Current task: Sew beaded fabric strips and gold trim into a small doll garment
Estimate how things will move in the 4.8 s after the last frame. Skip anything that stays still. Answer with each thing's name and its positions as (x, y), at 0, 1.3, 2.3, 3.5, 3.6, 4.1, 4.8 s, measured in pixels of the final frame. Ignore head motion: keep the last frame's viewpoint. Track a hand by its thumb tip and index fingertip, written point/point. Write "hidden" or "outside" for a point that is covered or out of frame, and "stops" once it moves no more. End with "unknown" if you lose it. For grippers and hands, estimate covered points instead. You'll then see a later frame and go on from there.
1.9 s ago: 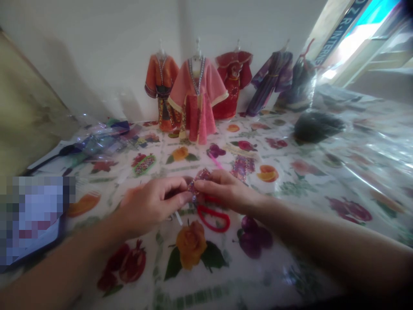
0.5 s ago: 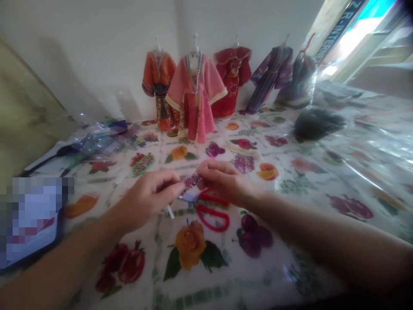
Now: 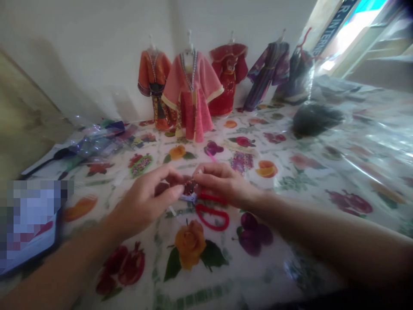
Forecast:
pink beaded fabric strip: (189, 185) (190, 183) (193, 190) (190, 183) (190, 185) (186, 187) (186, 195)
left hand: (185, 185)/(186, 185) (188, 192)/(188, 196) (190, 198)/(185, 206) (191, 190)/(193, 186) (188, 188)/(189, 193) (181, 185)/(180, 193) (185, 197)/(182, 203)
right hand: (194, 176)/(197, 184) (194, 183)/(195, 183) (189, 189)/(194, 194) (196, 170)/(199, 183) (195, 171)/(199, 183) (195, 176)/(191, 185) (194, 194)/(193, 195)

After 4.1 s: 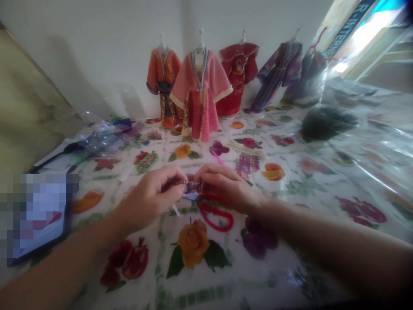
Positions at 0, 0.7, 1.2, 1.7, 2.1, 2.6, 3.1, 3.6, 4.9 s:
pink beaded fabric strip: (192, 186) (192, 194) (192, 196) (191, 195) (190, 189) (193, 193) (195, 194) (195, 194) (191, 200)
curled white tape strip: (176, 211) hidden hidden (178, 222) (177, 216) (180, 215) (180, 215) (181, 215) (168, 225)
left hand: (187, 183)/(186, 191) (191, 195)/(188, 201) (192, 199)/(191, 205) (190, 198)/(189, 203) (189, 191)/(189, 194) (191, 189)/(190, 190) (189, 190)/(194, 189) (190, 189)/(196, 188) (190, 190)/(188, 194)
right hand: (202, 175)/(197, 184) (200, 193)/(198, 194) (200, 197)/(199, 199) (200, 194)/(199, 197) (198, 190)/(198, 190) (198, 189)/(198, 190) (198, 188)/(196, 187) (199, 187)/(197, 185) (195, 194)/(197, 197)

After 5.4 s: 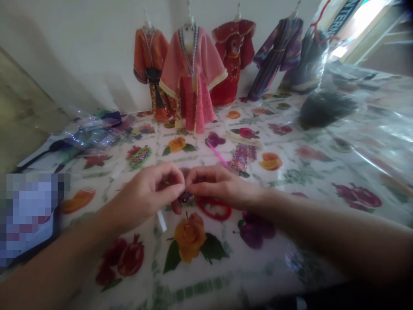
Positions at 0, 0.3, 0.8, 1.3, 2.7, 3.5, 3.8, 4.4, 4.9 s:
pink beaded fabric strip: (185, 195) (186, 196) (186, 195) (183, 192) (188, 176) (190, 163) (190, 165) (190, 190) (184, 227)
curled white tape strip: (162, 221) (162, 222) (163, 222) (161, 221) (161, 218) (156, 210) (152, 200) (164, 188) (169, 219)
left hand: (185, 185)/(182, 191) (187, 185)/(183, 191) (187, 185)/(182, 191) (186, 179)/(182, 189) (186, 175)/(184, 183) (178, 167)/(178, 169) (163, 155)/(173, 163) (159, 149)/(172, 160) (168, 163)/(187, 167)
right hand: (189, 189)/(191, 193) (189, 190)/(192, 193) (189, 189)/(191, 193) (190, 188)/(191, 193) (192, 166)/(197, 169) (201, 154)/(206, 156) (200, 158)/(202, 160) (194, 184)/(194, 184) (187, 226)/(186, 224)

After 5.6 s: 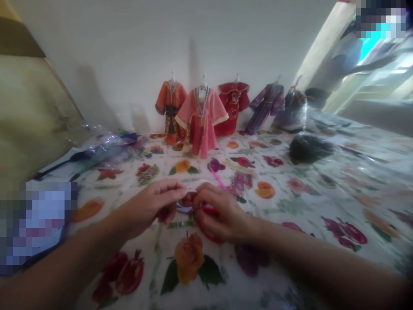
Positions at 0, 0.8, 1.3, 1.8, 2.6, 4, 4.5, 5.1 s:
pink beaded fabric strip: (196, 209) (195, 209) (193, 209) (193, 208) (192, 207) (190, 213) (195, 211) (199, 189)
curled white tape strip: (185, 207) (187, 189) (183, 184) (186, 185) (180, 181) (139, 174) hidden hidden
left hand: (188, 191)/(182, 202) (185, 185)/(184, 196) (178, 181)/(170, 194) (181, 185)/(177, 197) (177, 178)/(175, 192) (139, 185)/(126, 194) (147, 201)/(143, 196) (204, 174)/(199, 184)
right hand: (202, 211)/(196, 214) (198, 215)/(192, 216) (199, 212)/(193, 214) (198, 211)/(194, 213) (199, 210)/(193, 212) (196, 214)/(191, 217) (196, 210)/(198, 214) (202, 187)/(204, 184)

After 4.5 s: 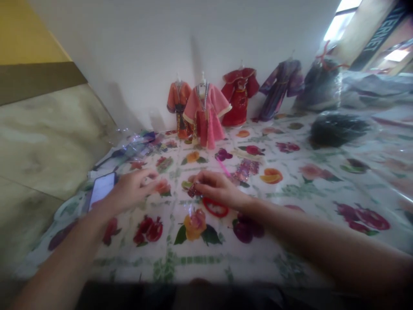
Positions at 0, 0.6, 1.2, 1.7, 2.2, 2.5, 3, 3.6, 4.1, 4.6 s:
pink beaded fabric strip: (194, 189) (200, 174) (196, 177) (198, 178) (199, 177) (196, 177) (199, 181) stops
left hand: (161, 182)/(159, 180) (204, 162)/(201, 170) (199, 172)/(198, 175) (198, 174)/(197, 174) (197, 172)/(197, 173) (199, 172)/(198, 175) (200, 176)/(200, 179) stops
right hand: (194, 187)/(196, 192) (201, 172)/(204, 170) (200, 173)/(203, 176) (201, 174)/(204, 178) (201, 172)/(204, 176) (206, 170)/(207, 172) (205, 177)/(204, 178) stops

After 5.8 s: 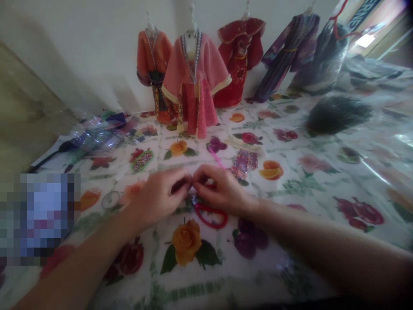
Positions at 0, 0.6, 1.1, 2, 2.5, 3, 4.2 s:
pink beaded fabric strip: (191, 188) (192, 188) (187, 186) (189, 185) (186, 181) (173, 172) (188, 186)
left hand: (190, 185)/(192, 189) (190, 185)/(190, 190) (188, 176)/(186, 182) (193, 174)/(194, 181) (185, 167)/(183, 172) (177, 165)/(174, 165) (190, 176)/(186, 182)
right hand: (198, 184)/(196, 186) (199, 186)/(196, 187) (199, 176)/(202, 178) (387, 53)/(388, 58) unknown

